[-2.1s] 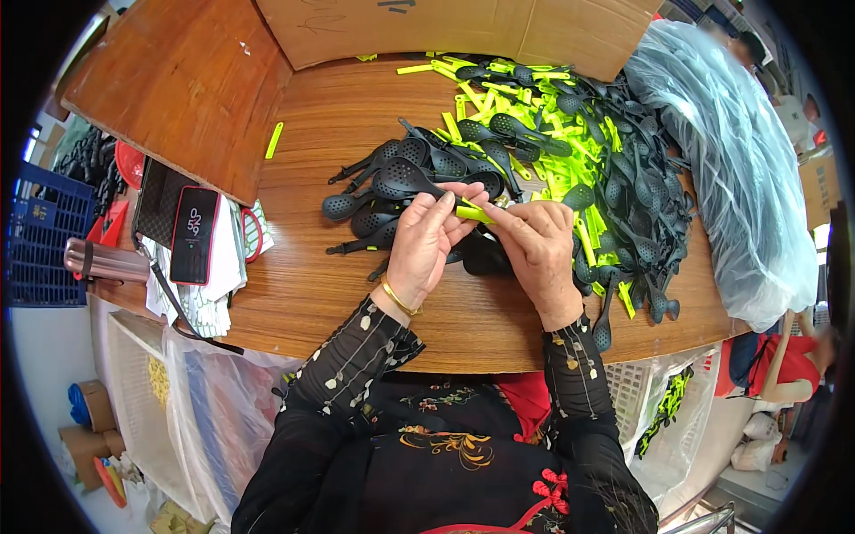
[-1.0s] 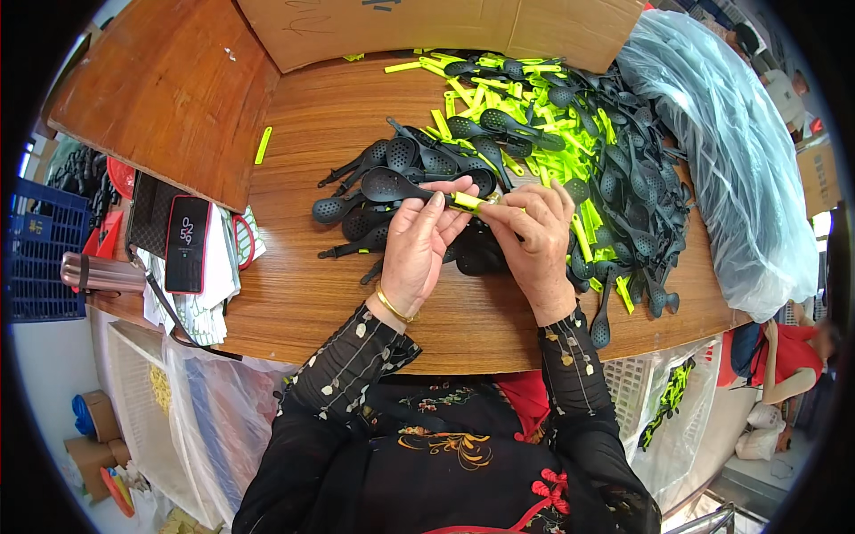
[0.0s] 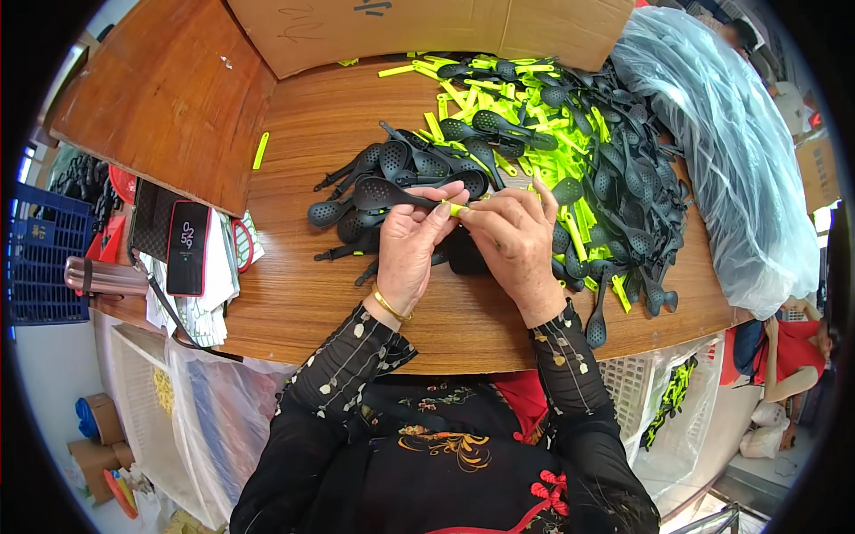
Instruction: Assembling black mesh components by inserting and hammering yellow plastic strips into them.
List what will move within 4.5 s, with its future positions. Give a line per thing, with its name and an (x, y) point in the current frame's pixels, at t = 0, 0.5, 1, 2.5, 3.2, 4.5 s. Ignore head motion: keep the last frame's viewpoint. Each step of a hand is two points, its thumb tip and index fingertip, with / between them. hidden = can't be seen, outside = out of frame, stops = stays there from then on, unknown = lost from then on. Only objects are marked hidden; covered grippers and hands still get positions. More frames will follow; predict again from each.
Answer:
black slotted spoon with yellow handle: (417, 202) (416, 206) (417, 194) (420, 373) (396, 376) (403, 377)
small black-handled hammer: hidden hidden hidden (540, 255) (502, 218) (465, 314)
left hand: (442, 201)/(447, 188) (443, 215)/(448, 195) (459, 224)/(472, 194) (412, 364)/(437, 345) (393, 377)/(406, 366) (404, 374)/(417, 368)
right hand: (472, 221)/(468, 213) (468, 236)/(476, 230) (478, 230)/(485, 221) (438, 369)/(417, 348) (548, 244)/(543, 229) (505, 333)/(491, 314)

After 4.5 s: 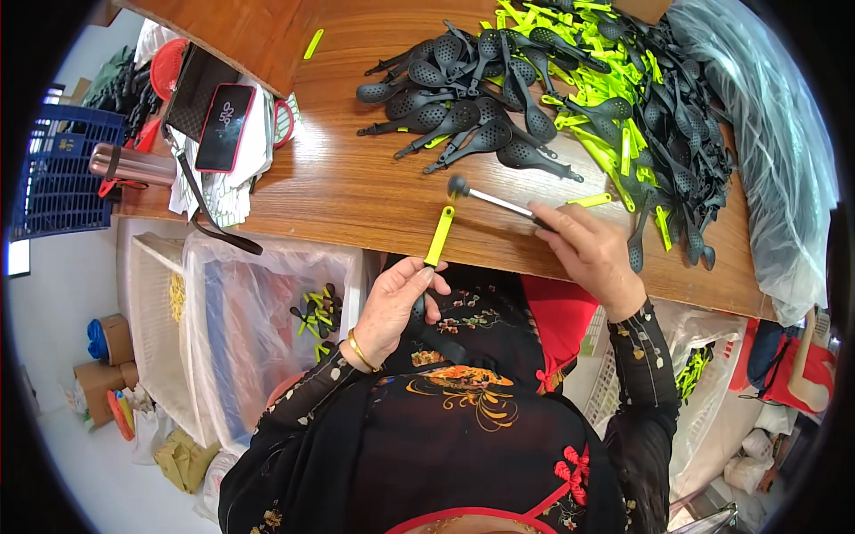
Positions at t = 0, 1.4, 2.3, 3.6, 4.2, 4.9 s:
black slotted spoon with yellow handle: (429, 271) (474, 250) (386, 269) (375, 277) (389, 268) (461, 251)
small black-handled hammer: (505, 206) (541, 191) (526, 190) (432, 222) (446, 200) (455, 203)
left hand: (430, 266)/(444, 264) (485, 248)/(481, 237) (397, 272)/(398, 255) (388, 259)/(397, 277) (404, 270)/(413, 255) (466, 253)/(467, 232)
right hand: (544, 236)/(533, 208) (524, 228)/(507, 219) (558, 221)/(559, 199) (481, 233)/(467, 218) (472, 235)/(467, 204) (473, 251)/(478, 232)

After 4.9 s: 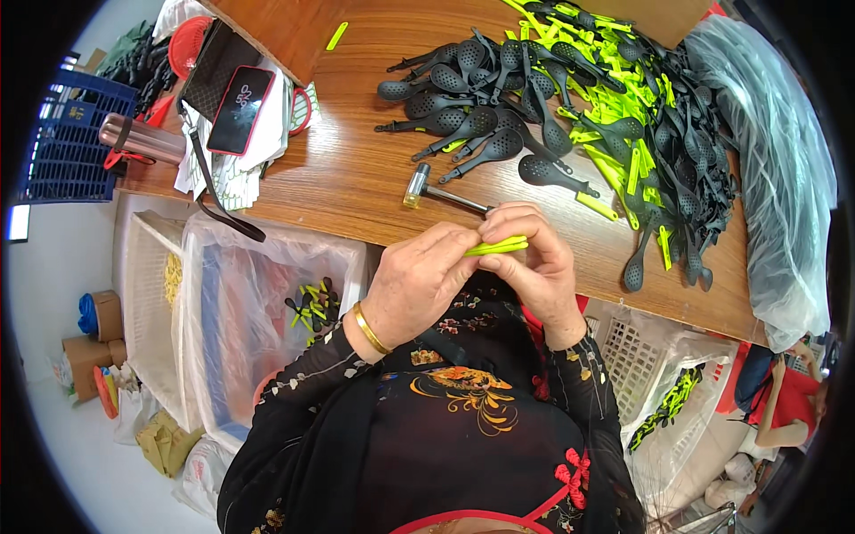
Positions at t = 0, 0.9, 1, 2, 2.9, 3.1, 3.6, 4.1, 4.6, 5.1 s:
black slotted spoon with yellow handle: (470, 252) (500, 274) (503, 270) (399, 259) (399, 262) (396, 262) (307, 292) (420, 261) (425, 256) (455, 243)
small black-handled hammer: (468, 204) (468, 204) (468, 204) (462, 245) (479, 198) (478, 198) (487, 201) (498, 205) stops
left hand: (475, 255)/(478, 234) (488, 267)/(511, 276) (484, 262)/(508, 282) (399, 260)/(409, 252) (400, 260)/(410, 258) (396, 262)/(406, 259) (312, 293)/(307, 285) (432, 266)/(434, 258) (426, 269)/(429, 258) (470, 250)/(460, 239)
right hand: (482, 253)/(488, 236) (507, 274)/(516, 235) (504, 281)/(509, 239) (510, 260)/(494, 240) (513, 222)/(510, 201) (515, 221)/(510, 201) (511, 190)/(523, 186) (446, 257)/(435, 226) (439, 251)/(436, 238) (460, 250)/(457, 229)

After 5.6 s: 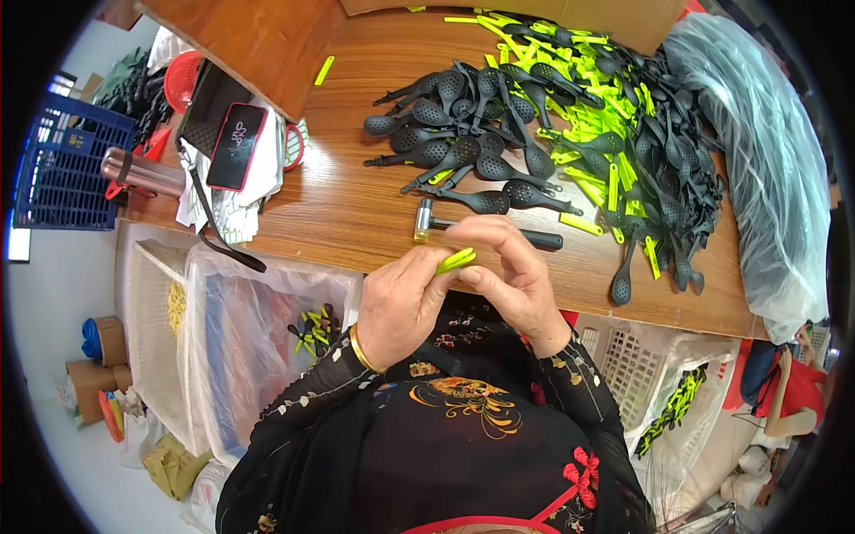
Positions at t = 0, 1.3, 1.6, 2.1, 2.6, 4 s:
black slotted spoon with yellow handle: (442, 267) (306, 326) hidden hidden hidden hidden
small black-handled hammer: (486, 232) (465, 230) (480, 225) (469, 230) (465, 222) (474, 230)
left hand: (453, 271)/(452, 257) (341, 308)/(334, 305) (287, 258)/(290, 260) (454, 13)/(450, 16) (588, 74)/(581, 77) unknown
right hand: (459, 272)/(455, 236) (518, 238)/(517, 228) (521, 242)/(519, 230) (486, 264)/(487, 256) (485, 255)/(487, 249) (513, 247)/(511, 239)

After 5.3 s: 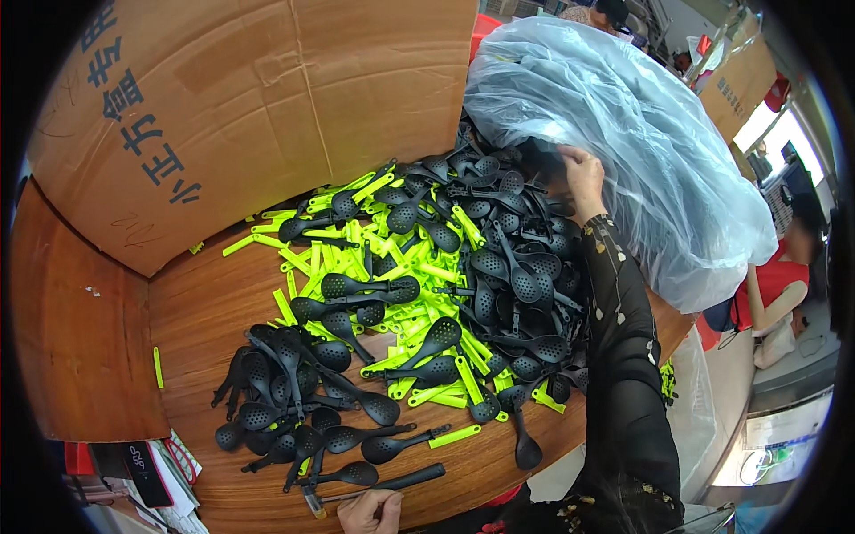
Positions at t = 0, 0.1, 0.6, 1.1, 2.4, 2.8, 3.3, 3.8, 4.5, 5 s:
heap of black slotted spoons: (518, 254) (518, 254) (521, 258) (516, 250) (500, 267) (511, 265) (511, 265) (520, 267) (502, 266) (510, 260)
left hand: (397, 497)/(397, 490) (396, 498)/(397, 492) (393, 494)/(392, 485) (393, 509)/(389, 495) (394, 477)/(391, 483) (396, 487)/(396, 484) (394, 498)/(394, 490) (396, 485)/(396, 490) stops
right hand: (563, 153)/(559, 147) (567, 150)/(564, 144) (569, 171)/(559, 167) (531, 155)/(528, 155) (489, 189)/(480, 179) (549, 177)/(552, 158) (553, 161)/(551, 153) (561, 168)/(555, 165) (529, 177)/(530, 177) (520, 186)/(507, 153)

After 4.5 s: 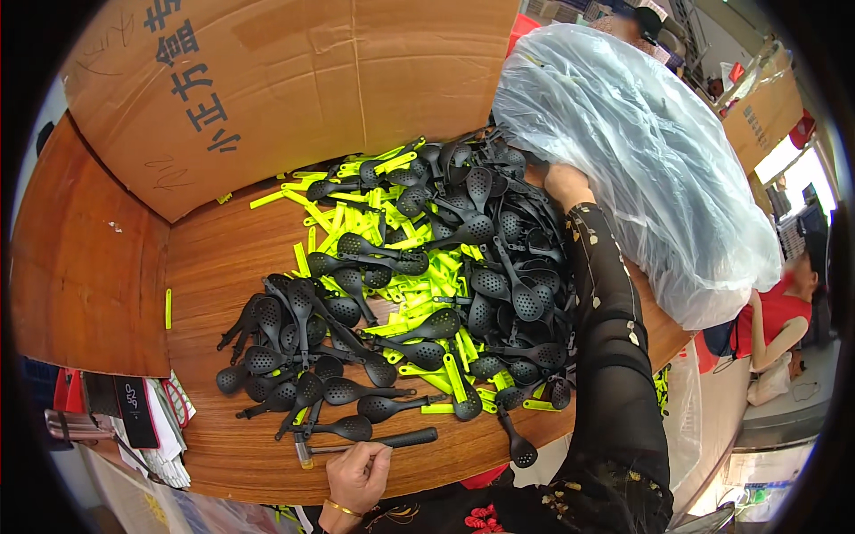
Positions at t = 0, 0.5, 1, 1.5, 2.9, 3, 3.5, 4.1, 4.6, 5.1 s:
heap of black slotted spoons: (514, 254) (522, 248) (501, 242) (527, 248) (546, 275) stops
black slotted spoon: hidden hidden hidden hidden hidden hidden (391, 357) (389, 351) (400, 441) (389, 388)
yellow plastic strip: hidden hidden hidden hidden hidden hidden (450, 360) (472, 409) (456, 407) (398, 426)
left hand: (387, 449)/(383, 453) (387, 445)/(384, 449) (384, 459)/(387, 451) (390, 436)/(385, 443) (343, 517)/(335, 513) (353, 517)/(347, 512) (380, 491)/(381, 479) (373, 343)/(378, 335) (404, 419)/(409, 411) (395, 409)/(395, 382)
right hand: (550, 173)/(552, 174) (540, 180)/(532, 147) (528, 162)/(513, 137) (525, 189)/(515, 166) (517, 352)/(510, 353) (528, 357)/(518, 353) (457, 368)/(459, 359) (487, 404)/(479, 406) (464, 412)/(455, 407) (406, 420)/(396, 405)

